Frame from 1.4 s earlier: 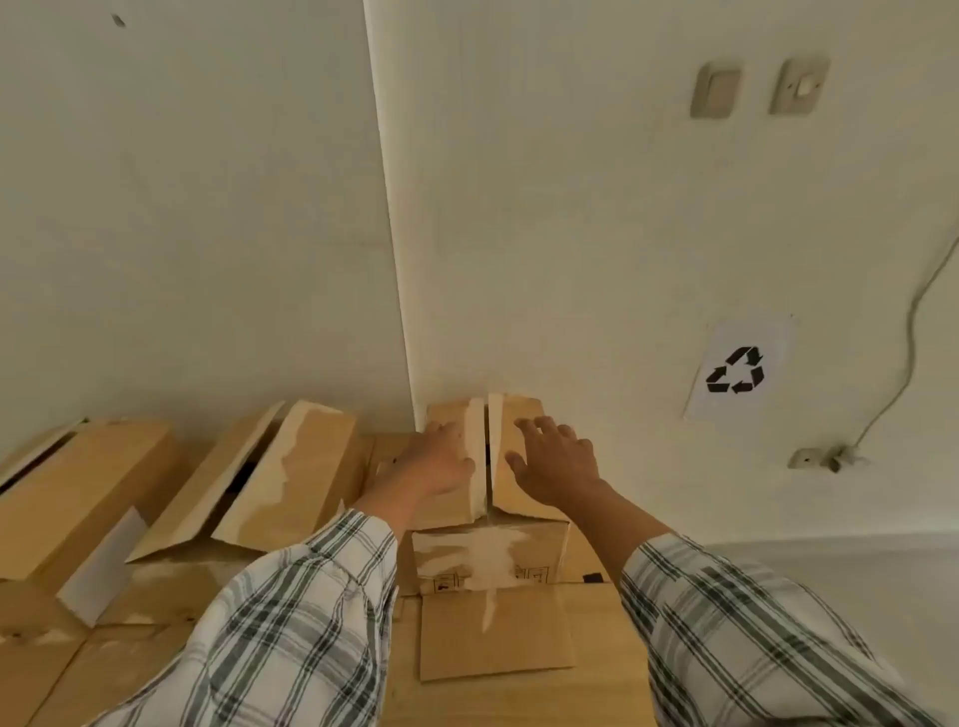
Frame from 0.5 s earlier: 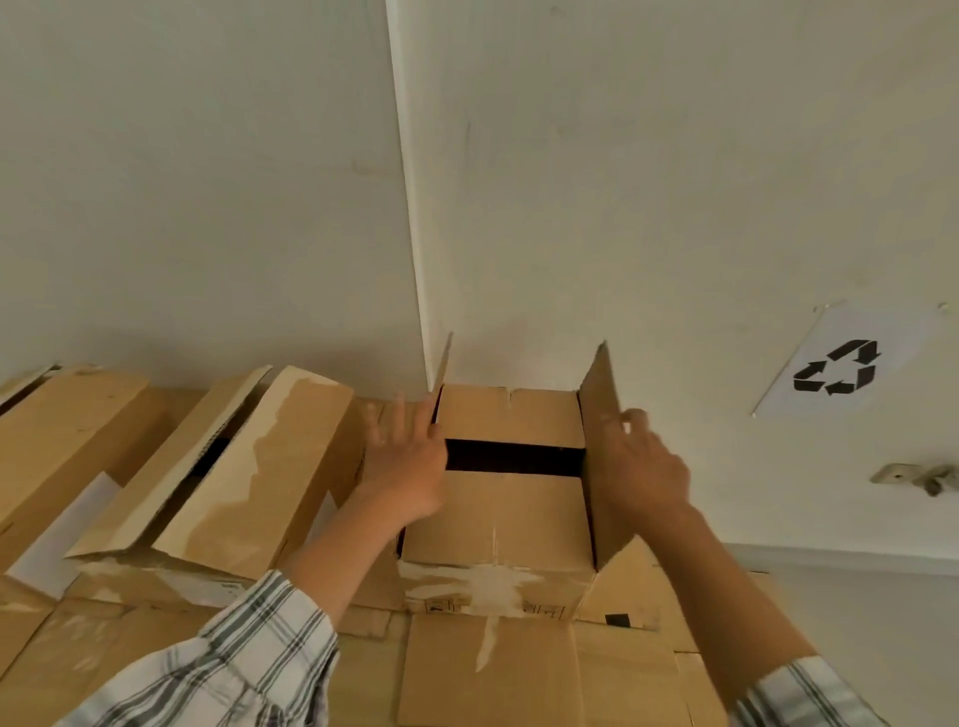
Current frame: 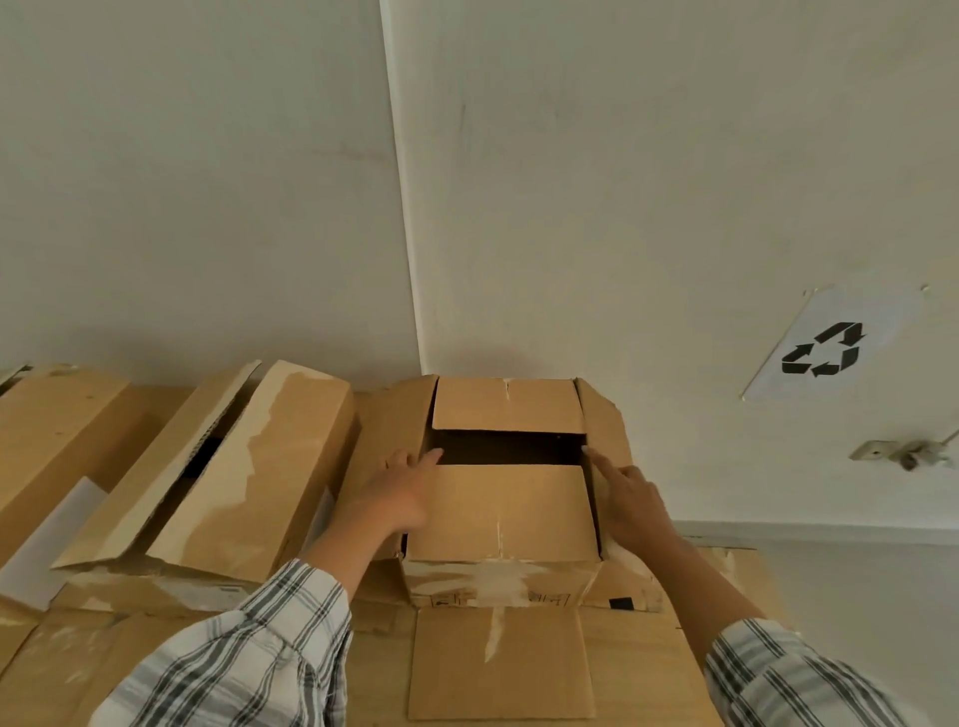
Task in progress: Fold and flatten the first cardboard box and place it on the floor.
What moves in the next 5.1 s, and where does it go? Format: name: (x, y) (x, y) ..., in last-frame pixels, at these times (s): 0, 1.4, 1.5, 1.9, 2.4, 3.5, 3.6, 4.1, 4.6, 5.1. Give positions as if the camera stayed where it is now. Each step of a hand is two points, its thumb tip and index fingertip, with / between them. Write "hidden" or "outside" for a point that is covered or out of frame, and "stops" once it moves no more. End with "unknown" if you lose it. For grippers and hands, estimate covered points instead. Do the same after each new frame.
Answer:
brown cardboard box with hazard label: (502, 495) (497, 492) (493, 486) (488, 475) (494, 463) (641, 522) (616, 518) (596, 522) (599, 500) (574, 545)
left hand: (408, 511)/(438, 449) (442, 432)/(425, 408) (435, 415)/(419, 393) (411, 382)/(396, 344) (428, 349)/(428, 354) (530, 448)/(484, 457) (500, 444)/(464, 450) (491, 473)/(475, 466) (532, 587)/(564, 489) outside/(525, 627)
right hand: (602, 492)/(589, 447) (484, 451)/(506, 411) (486, 416)/(503, 366) (486, 402)/(492, 346) (438, 343)/(458, 309) (780, 474)/(757, 422) (740, 472)/(722, 436) (614, 643)/(571, 541) (600, 544)/(566, 494) (603, 725)/(552, 615)

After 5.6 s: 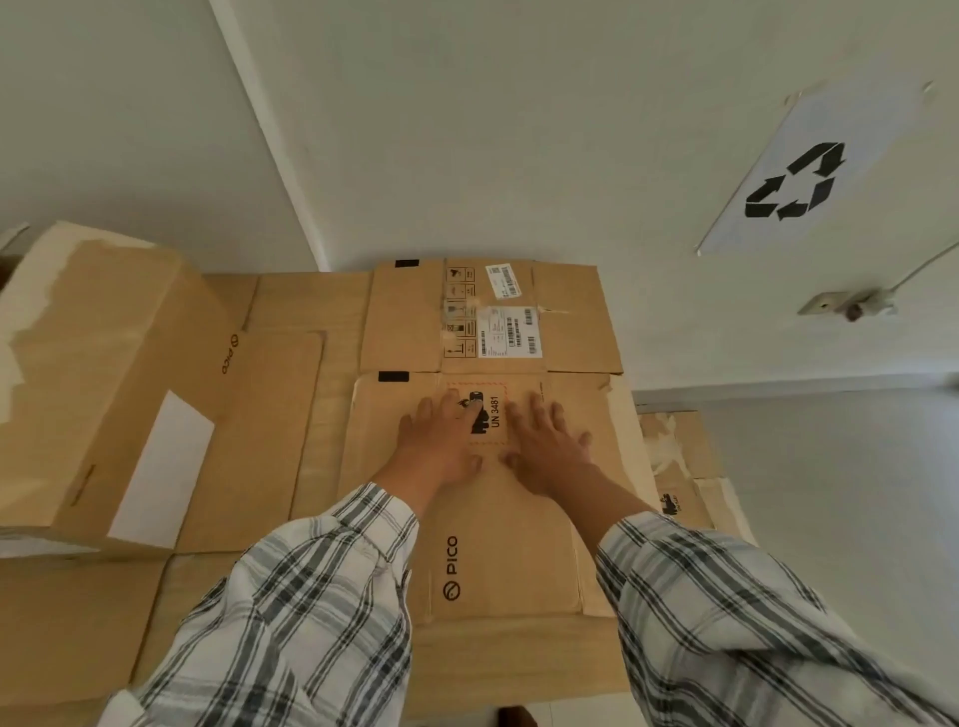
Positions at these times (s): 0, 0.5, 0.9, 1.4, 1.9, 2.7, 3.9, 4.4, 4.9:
brown cardboard box with hazard label: (494, 427) (496, 422) (493, 439) (502, 459) (795, 516) outside (712, 521) (789, 524) (789, 524)
left hand: (482, 463)/(475, 396) (483, 463)/(476, 388) (459, 498)/(446, 452) (384, 467)/(350, 471) (557, 465)/(533, 473) (788, 494)/(776, 498) (645, 543)/(645, 526) (715, 525)/(713, 523) outside
right hand: (503, 452)/(511, 395) (502, 450)/(512, 387) (535, 519)/(546, 470) (631, 479)/(661, 489) (888, 460)/(898, 460) outside (755, 540)/(750, 530) (809, 517)/(797, 511) outside

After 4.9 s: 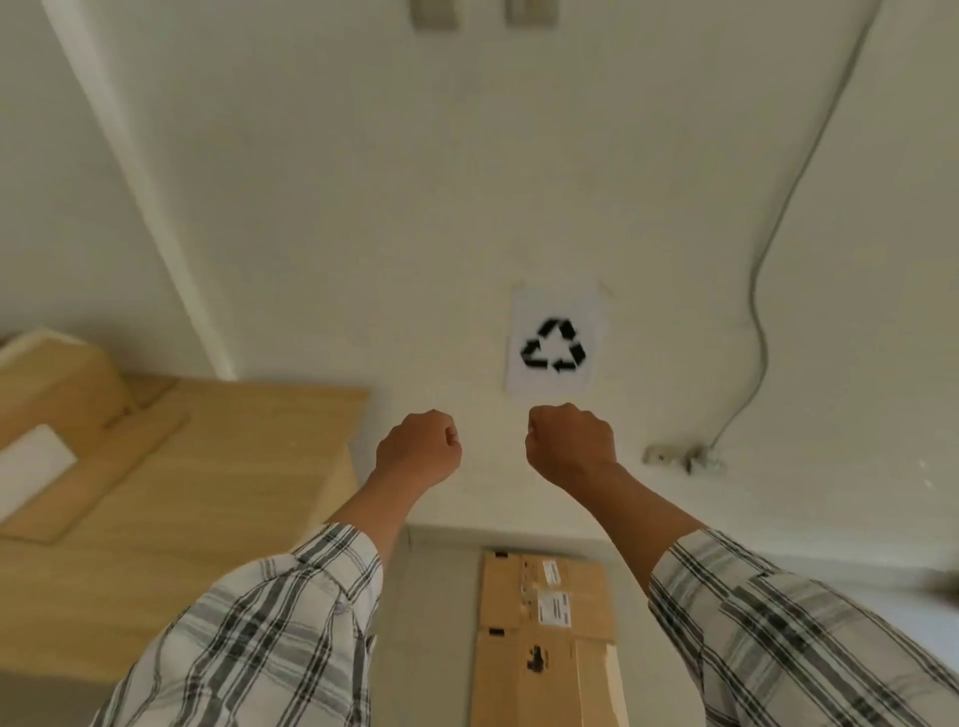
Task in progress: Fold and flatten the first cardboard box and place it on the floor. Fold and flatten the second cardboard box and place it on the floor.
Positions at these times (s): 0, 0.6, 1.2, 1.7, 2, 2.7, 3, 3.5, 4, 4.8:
brown cardboard box with blank white label: (52, 427) (52, 427) (52, 427) (52, 427) (39, 447) (46, 448) (64, 453) (54, 452) (57, 463) (79, 458)
left hand: (443, 441)/(455, 449) outside outside outside outside outside outside outside outside outside
right hand: (540, 427)/(541, 436) (117, 291)/(137, 307) outside outside outside outside outside/(10, 421) outside outside outside

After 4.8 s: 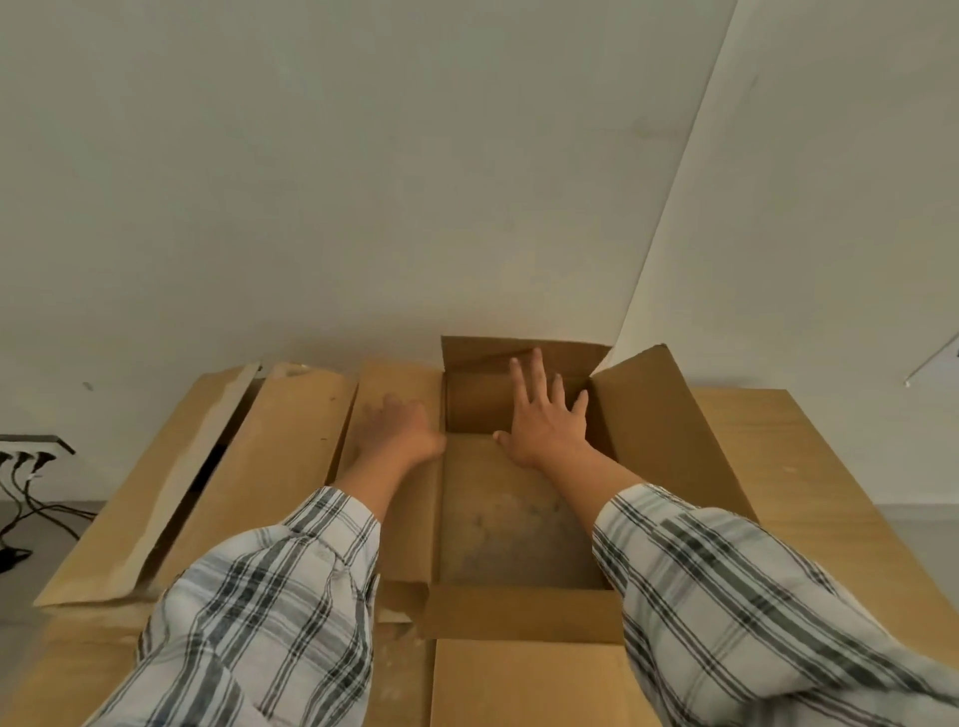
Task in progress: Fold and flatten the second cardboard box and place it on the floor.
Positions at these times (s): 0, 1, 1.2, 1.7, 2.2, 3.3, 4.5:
brown cardboard box with blank white label: (517, 502) (522, 477) (563, 477) (723, 515) (751, 602) (666, 589) (688, 588)
left hand: (442, 434)/(417, 415) (474, 309)/(472, 325) (571, 266)/(564, 305) (681, 451)/(565, 417) (732, 585)/(629, 528) (688, 573)/(673, 518) (682, 658)/(645, 615)
right hand: (492, 429)/(517, 356) (442, 308)/(471, 262) (564, 350)/(566, 243) outside/(931, 362) (861, 631)/(862, 552) (685, 591)/(688, 518) (773, 659)/(790, 609)

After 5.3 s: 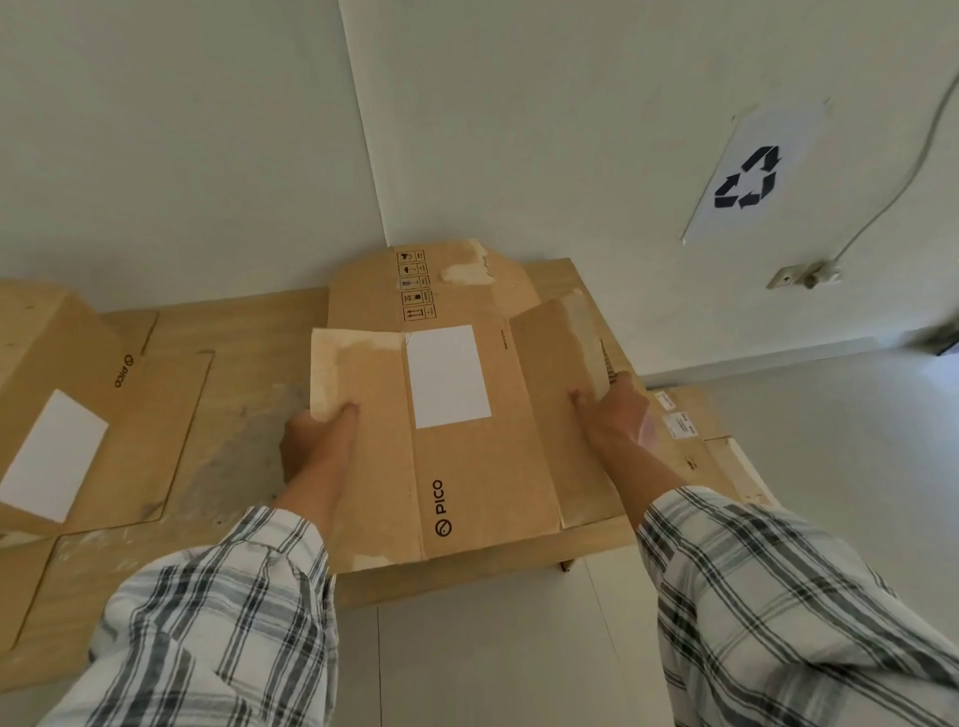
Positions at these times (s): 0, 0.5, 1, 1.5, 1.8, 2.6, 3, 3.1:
brown cardboard box with blank white label: (457, 405) (691, 310) (902, 274) (829, 360) (763, 432) (704, 474) stops
left hand: (353, 403)/(342, 415) (577, 313)/(561, 323) (809, 269)/(794, 279) (770, 355)/(757, 358) (718, 436)/(709, 438) (672, 497)/(649, 478) (691, 495)/(676, 484) (704, 486)/(699, 484)
right hand: (576, 388)/(611, 391) (852, 277)/(870, 268) outside (919, 353)/(923, 346) (827, 425)/(831, 417) (751, 482)/(762, 461) (742, 484)/(739, 472) (750, 470)/(746, 466)

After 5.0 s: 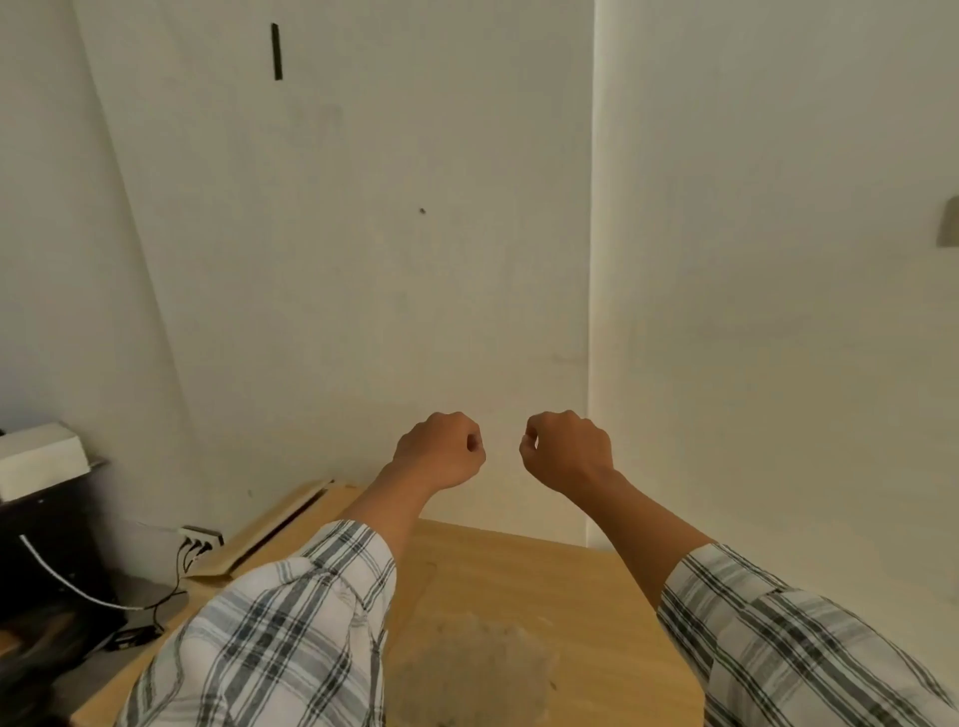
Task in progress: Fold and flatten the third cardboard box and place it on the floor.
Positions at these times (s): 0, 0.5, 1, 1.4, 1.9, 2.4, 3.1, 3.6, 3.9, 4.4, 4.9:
brown cardboard box with torn tape marks: (277, 540) (277, 540) (277, 540) (270, 558) (283, 560) (280, 566) (268, 572) (288, 573) (291, 567) (303, 566) (288, 549)
left hand: (474, 446)/(480, 455) (316, 462)/(323, 469) (242, 526)/(257, 516) (251, 540)/(270, 538) (242, 548)/(275, 512) (199, 571)/(234, 535) (204, 590)/(233, 544) (243, 553)/(249, 521) (264, 504)/(264, 491) (274, 481)/(274, 450) (262, 467)/(264, 473)
right hand: (531, 431)/(535, 442) (357, 448)/(365, 457) (257, 514)/(273, 514) (250, 553)/(286, 531) (305, 549)/(331, 518) (314, 561)/(334, 537) (234, 606)/(298, 568) (260, 553)/(311, 540) (285, 518)/(320, 482) (321, 516)/(347, 475) (281, 462)/(311, 441)

